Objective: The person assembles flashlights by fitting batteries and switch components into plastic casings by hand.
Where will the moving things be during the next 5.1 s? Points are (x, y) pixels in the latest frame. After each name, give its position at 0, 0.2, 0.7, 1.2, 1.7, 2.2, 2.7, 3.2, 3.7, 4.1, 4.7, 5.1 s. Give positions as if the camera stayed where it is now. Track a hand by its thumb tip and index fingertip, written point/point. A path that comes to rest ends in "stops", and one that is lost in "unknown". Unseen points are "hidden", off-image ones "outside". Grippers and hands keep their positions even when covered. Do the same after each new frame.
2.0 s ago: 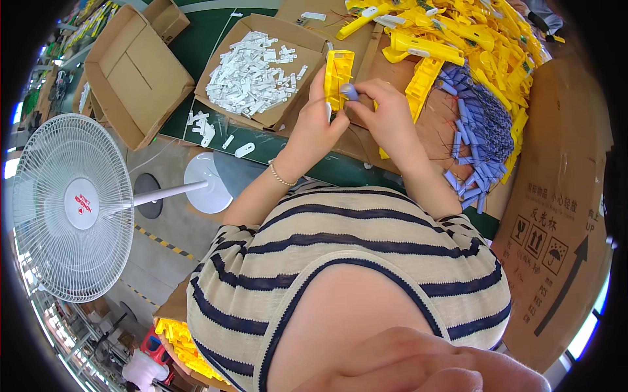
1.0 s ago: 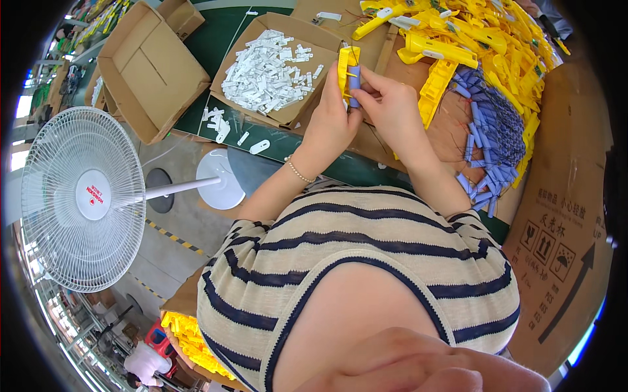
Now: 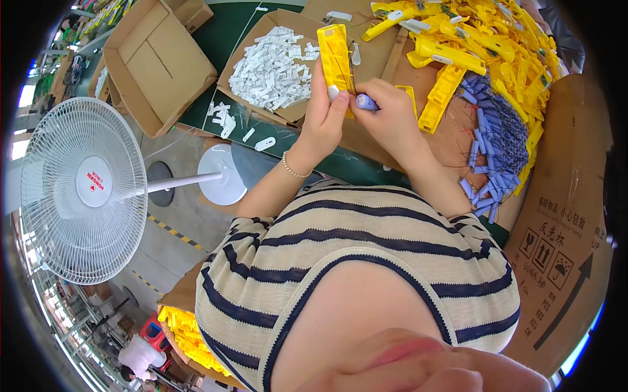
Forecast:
yellow flashlight casing: (336, 65) (322, 60) (329, 62) (338, 70) (352, 67) (349, 66) (349, 69) (295, 132) (249, 140) (270, 119) (310, 110) (295, 50)
blue cylindrical battery: (366, 102) (363, 103) (354, 104) (381, 80) (367, 78) (362, 75) (356, 78) (291, 128) (243, 134) (265, 112) (312, 103) (317, 55)
small white plastic piece: hidden hidden hidden hidden hidden hidden hidden hidden (294, 53) (286, 72) (324, 68) hidden
left hand: (348, 94)/(331, 55) (331, 87)/(316, 53) (338, 90)/(324, 55) (346, 91)/(337, 62) (356, 97)/(345, 62) (359, 100)/(341, 63) (361, 105)/(341, 67) (303, 140)/(302, 127) (256, 141)/(255, 128) (282, 122)/(277, 108) (320, 119)/(315, 101) (288, 83)/(311, 66)
right hand: (351, 102)/(356, 91) (346, 105)/(352, 94) (345, 105)/(351, 98) (374, 88)/(365, 67) (362, 81)/(361, 69) (359, 79)/(359, 72) (355, 78)/(358, 68) (306, 106)/(298, 104) (297, 55)/(293, 49) (292, 77)/(286, 68) (326, 73)/(330, 65) (345, 68)/(343, 59)

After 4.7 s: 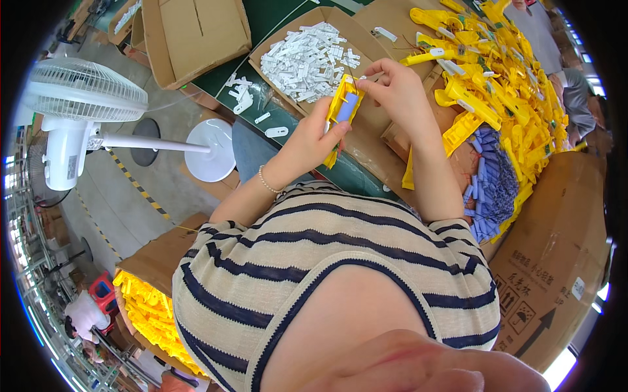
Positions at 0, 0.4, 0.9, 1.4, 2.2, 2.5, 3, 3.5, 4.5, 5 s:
yellow flashlight casing: (341, 114) (347, 52) outside outside outside outside hidden hidden hidden hidden
blue cylindrical battery: (345, 108) (367, 65) outside outside outside outside hidden hidden hidden hidden
yellow flashlight casing: (428, 56) (428, 56) (428, 56) (428, 56) (412, 47) (444, 51) (417, 42) (372, 37) (371, 56) (388, 97)
white wired switch component: hidden hidden hidden hidden hidden hidden (406, 144) (452, 110) (457, 124) (439, 84)
left hand: (345, 125)/(343, 106) (331, 80)/(355, 72) outside outside (393, 23)/(386, 25) (415, 32)/(416, 19) (405, 29)/(416, 17) (368, 32)/(370, 8) (356, 46)/(371, 35) (378, 80)/(395, 81)
right hand: (364, 84)/(368, 77) (384, 85)/(383, 76) (379, 84)/(381, 83) (384, 82)/(384, 82) (407, 77)/(438, 59) (428, 82)/(414, 61) (421, 99)/(385, 91) (440, 107)/(445, 91) (441, 123)/(453, 114) (440, 89)/(441, 73)

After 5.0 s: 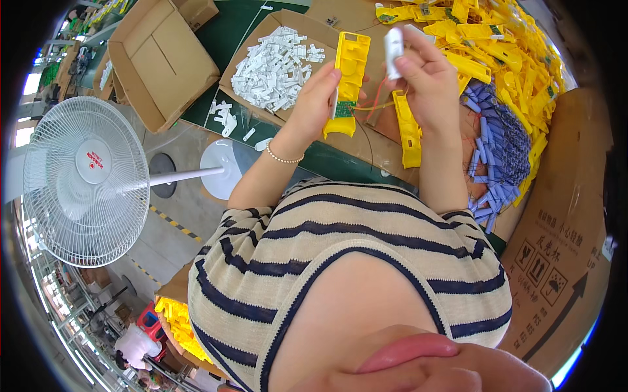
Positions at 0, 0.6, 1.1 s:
yellow flashlight casing: (347, 83) (373, 83) (369, 124)
white wired switch component: (394, 53) (374, 41) (361, 73)
left hand: (335, 69)/(356, 64) (368, 101)/(377, 75) (351, 83)/(354, 56)
right hand: (396, 58)/(394, 40) (387, 68)/(392, 54) (374, 95)/(363, 66)

